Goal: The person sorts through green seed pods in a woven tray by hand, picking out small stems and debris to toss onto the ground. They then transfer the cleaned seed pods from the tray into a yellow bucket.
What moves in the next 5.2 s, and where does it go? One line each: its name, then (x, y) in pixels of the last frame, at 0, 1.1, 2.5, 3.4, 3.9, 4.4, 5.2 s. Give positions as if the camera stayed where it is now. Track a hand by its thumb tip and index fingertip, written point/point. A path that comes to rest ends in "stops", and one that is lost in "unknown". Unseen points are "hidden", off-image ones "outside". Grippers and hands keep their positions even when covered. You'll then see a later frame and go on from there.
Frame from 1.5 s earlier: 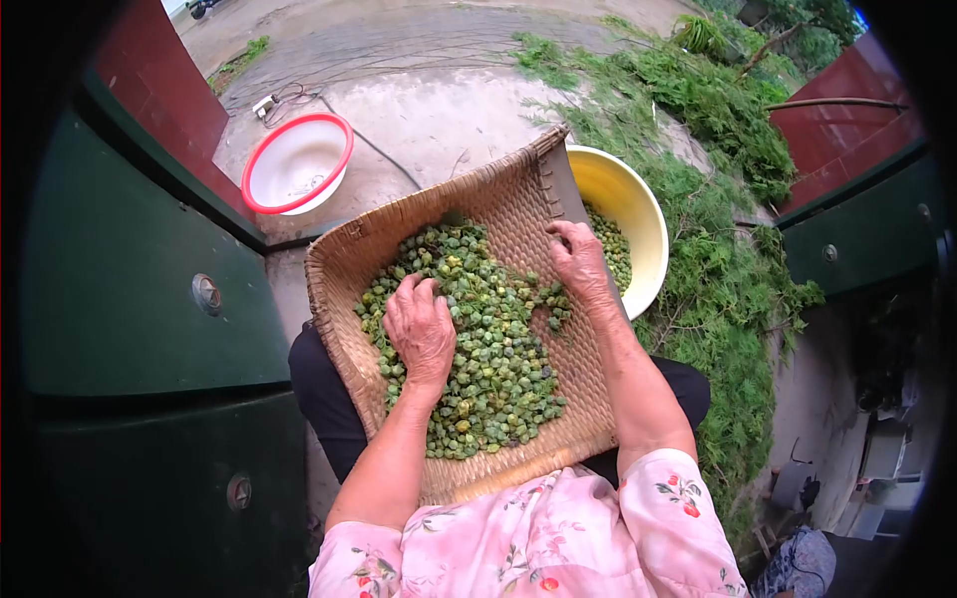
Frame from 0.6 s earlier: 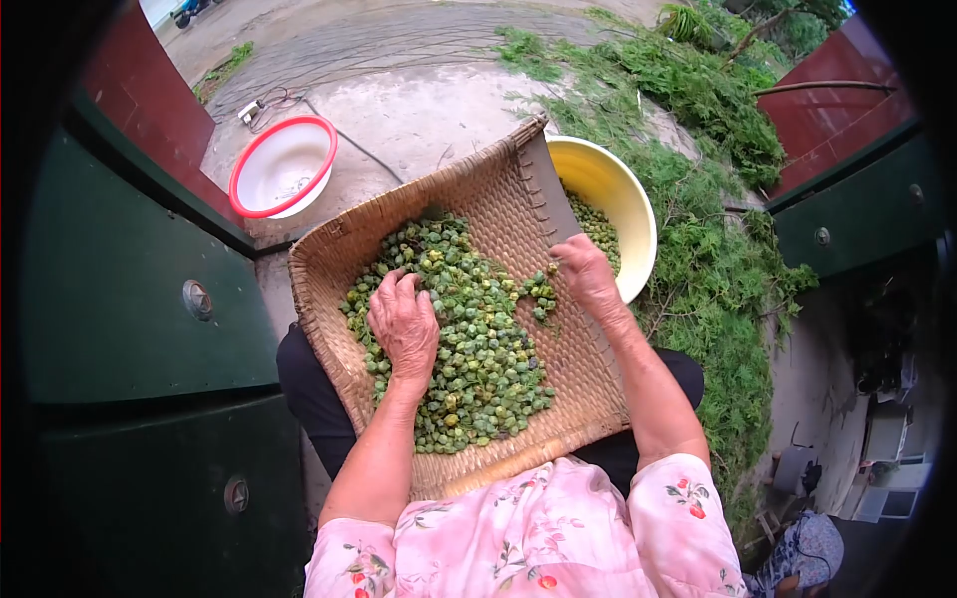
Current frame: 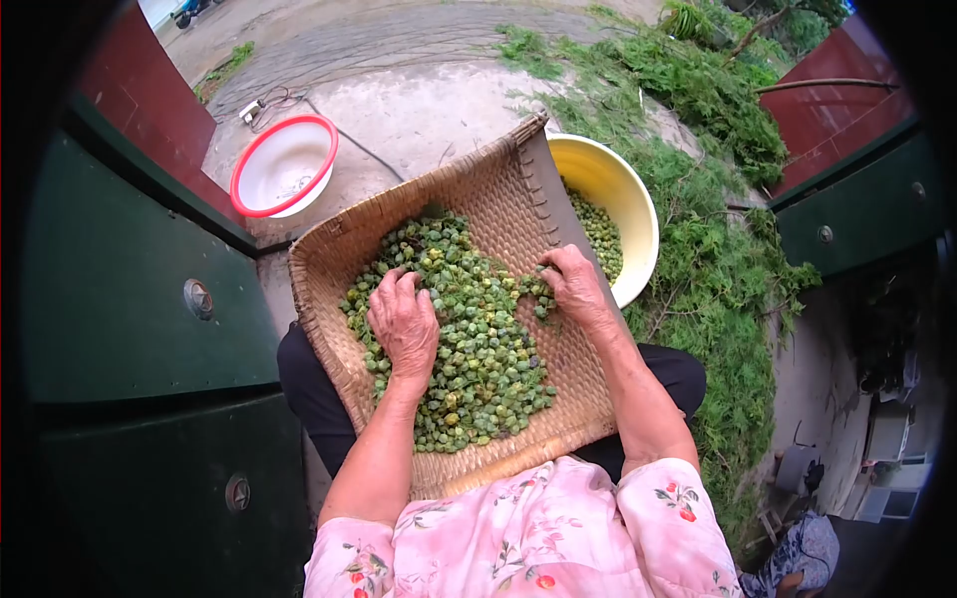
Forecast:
handful of green seed pods: (541, 293) (541, 293) (550, 288) (524, 285) (526, 278) (525, 275) (544, 295)
right hand: (548, 273)/(542, 260) (537, 296)/(541, 276) (545, 282)/(546, 260) (516, 287)/(516, 271) (517, 276)/(519, 261) (513, 271)/(514, 259) (536, 283)/(532, 281)

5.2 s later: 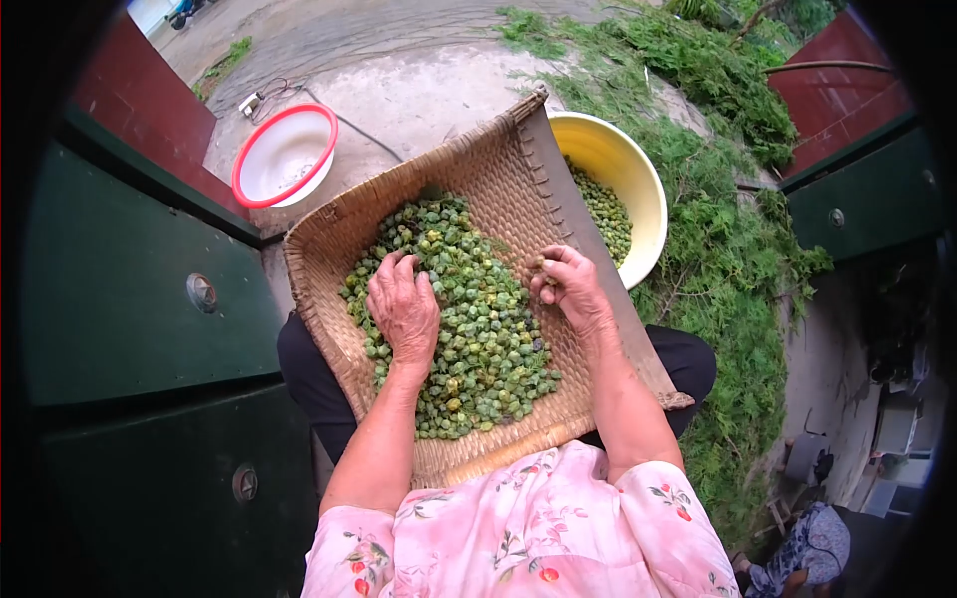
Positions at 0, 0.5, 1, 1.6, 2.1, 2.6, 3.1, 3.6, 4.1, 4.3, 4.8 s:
handful of green seed pods: (547, 277) (544, 277) (551, 284) (550, 290) (552, 286) (663, 198) hidden hidden hidden hidden hidden
right hand: (539, 264)/(534, 261) (530, 275)/(527, 273) (535, 285)/(533, 274) (533, 299)/(534, 283) (541, 292)/(542, 282) (691, 187)/(667, 188) (582, 274)/(577, 260) (559, 297)/(558, 279) (544, 328)/(541, 315) (541, 336)/(539, 324) (543, 339)/(541, 325)

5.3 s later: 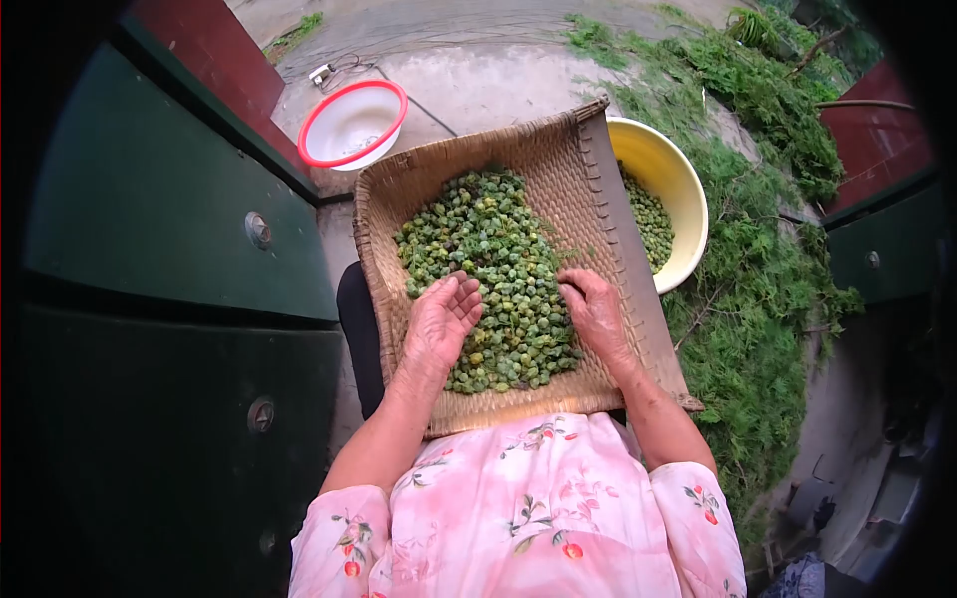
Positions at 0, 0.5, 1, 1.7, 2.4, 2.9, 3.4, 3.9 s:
left hand: (451, 277)/(460, 274) (456, 284)/(464, 282) (485, 294)/(491, 291) (514, 317)/(512, 313) (507, 313)/(507, 305) (488, 296)/(486, 283) (463, 289)/(467, 276) (509, 306)/(513, 294)
right hand: (566, 286)/(564, 278) (512, 341)/(524, 328) (515, 338)/(521, 331) (521, 310)/(525, 310) (523, 304)/(520, 314) (534, 306)/(534, 307) (510, 331)/(511, 314) (525, 290)/(526, 286)

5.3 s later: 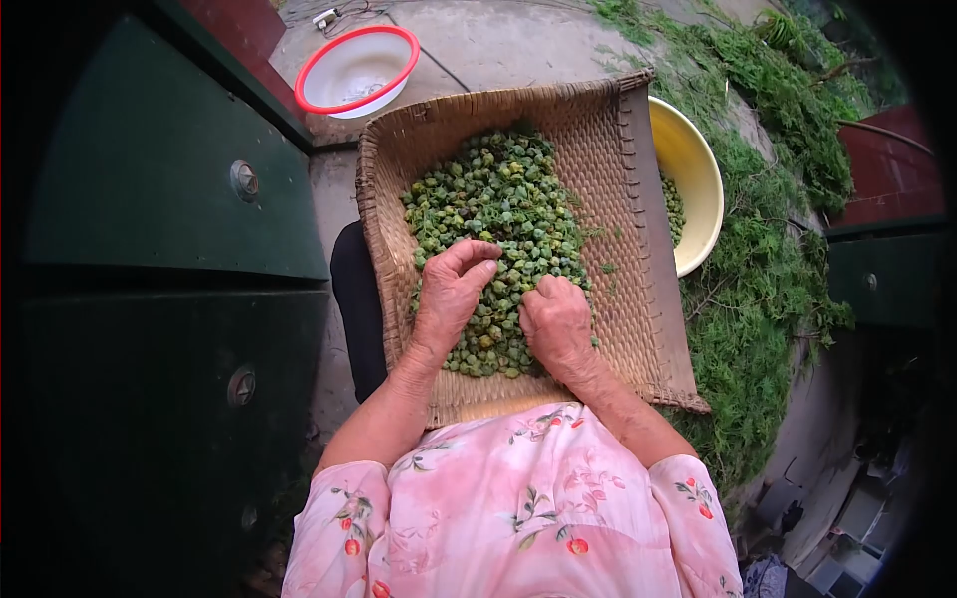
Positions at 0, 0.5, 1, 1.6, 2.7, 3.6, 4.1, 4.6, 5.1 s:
left hand: (492, 266)/(498, 254) (509, 276)/(510, 269) (490, 260)/(488, 245) (480, 256)/(481, 241) (524, 286)/(529, 273) (487, 258)/(491, 247) (486, 256)/(491, 246) (495, 261)/(500, 254) (523, 300)/(529, 285)
right hand: (525, 309)/(529, 305) (549, 277)/(548, 277) (556, 263)/(556, 270) (533, 293)/(526, 284) (536, 280)/(532, 276) (525, 340)/(514, 334) (506, 359)/(517, 346) (528, 331)/(528, 322) (541, 307)/(541, 305)

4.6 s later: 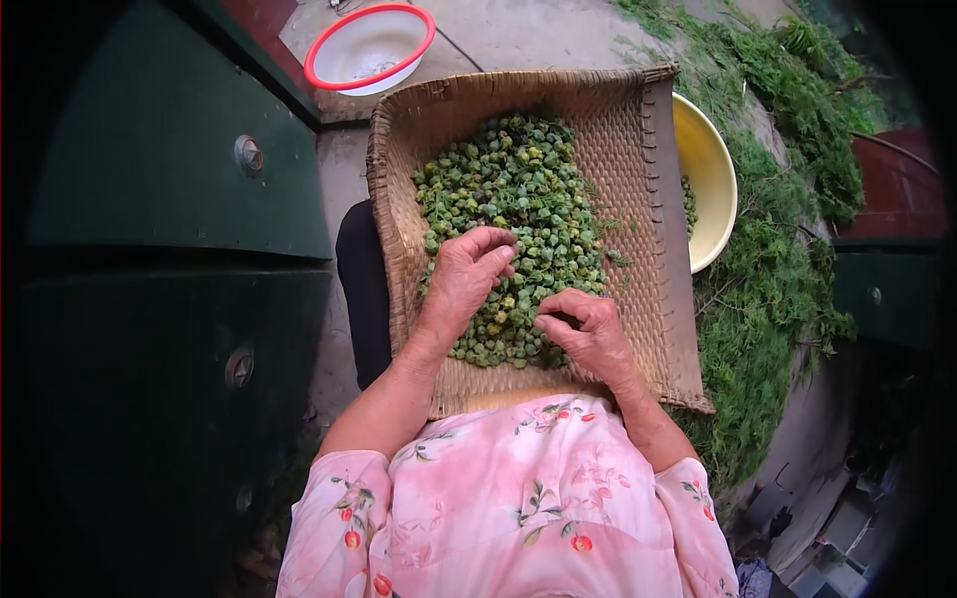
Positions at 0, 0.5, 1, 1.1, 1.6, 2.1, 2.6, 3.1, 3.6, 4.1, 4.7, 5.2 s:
woven wicker tray: (531, 236) (531, 236) (531, 236) (531, 236) (531, 236) (531, 236) (531, 236) (531, 242) (547, 229) (559, 237) stops
left hand: (511, 249)/(516, 242) (539, 291)/(545, 276) (512, 256)/(510, 235) (513, 255)/(513, 237) (517, 257)/(518, 246) (532, 273)/(533, 270) (425, 189)/(420, 154) (421, 193)/(423, 173) (397, 183)/(375, 125) (391, 176)/(371, 114) stops
right hand: (541, 324)/(542, 314) (557, 299)/(557, 298) (555, 307)/(558, 294) (540, 327)/(543, 314) (536, 315)/(536, 310) (563, 290)/(562, 289) (563, 307)/(560, 295) (528, 312)/(515, 298) (515, 345)/(508, 340) (523, 304)/(517, 296) (527, 305)/(516, 297) (533, 296)/(534, 285)

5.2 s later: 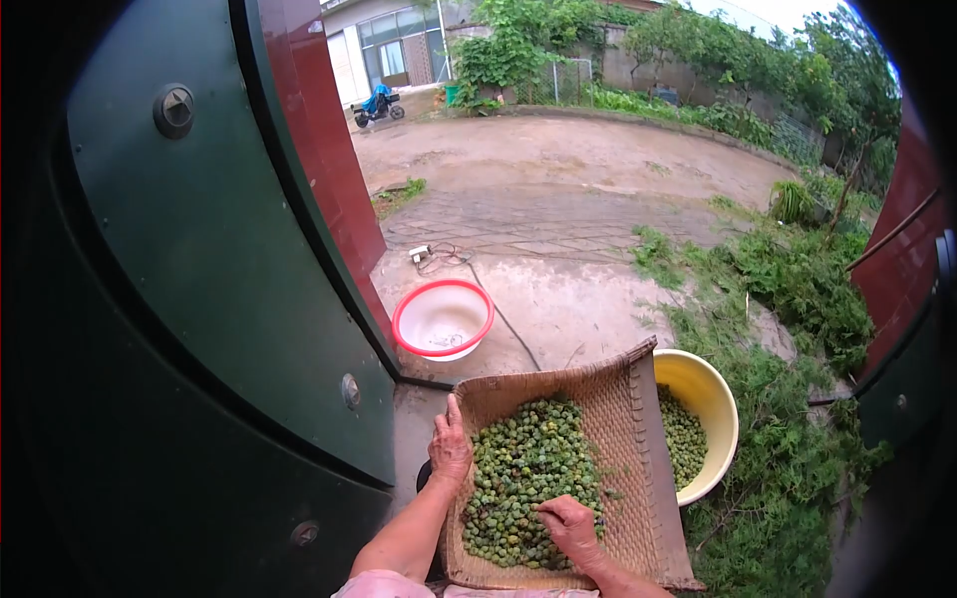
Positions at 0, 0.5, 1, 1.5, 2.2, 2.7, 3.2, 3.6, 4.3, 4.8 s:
left hand: (457, 436)/(447, 395) (456, 434)/(448, 393) (454, 432)/(449, 392) (452, 434)/(450, 393) (485, 440)/(487, 417) (517, 483)/(517, 458) (511, 471)/(511, 462) (508, 478)/(513, 464) (508, 476)/(511, 462) (515, 488)/(521, 460)
right hand: (540, 514)/(541, 507) (572, 480)/(585, 451) (519, 500)/(534, 463) (580, 523)/(579, 510) (573, 483)/(572, 473) (518, 471)/(522, 466) (533, 498)/(532, 491) (584, 476)/(581, 467) (550, 485)/(551, 476) (536, 477)/(534, 477)

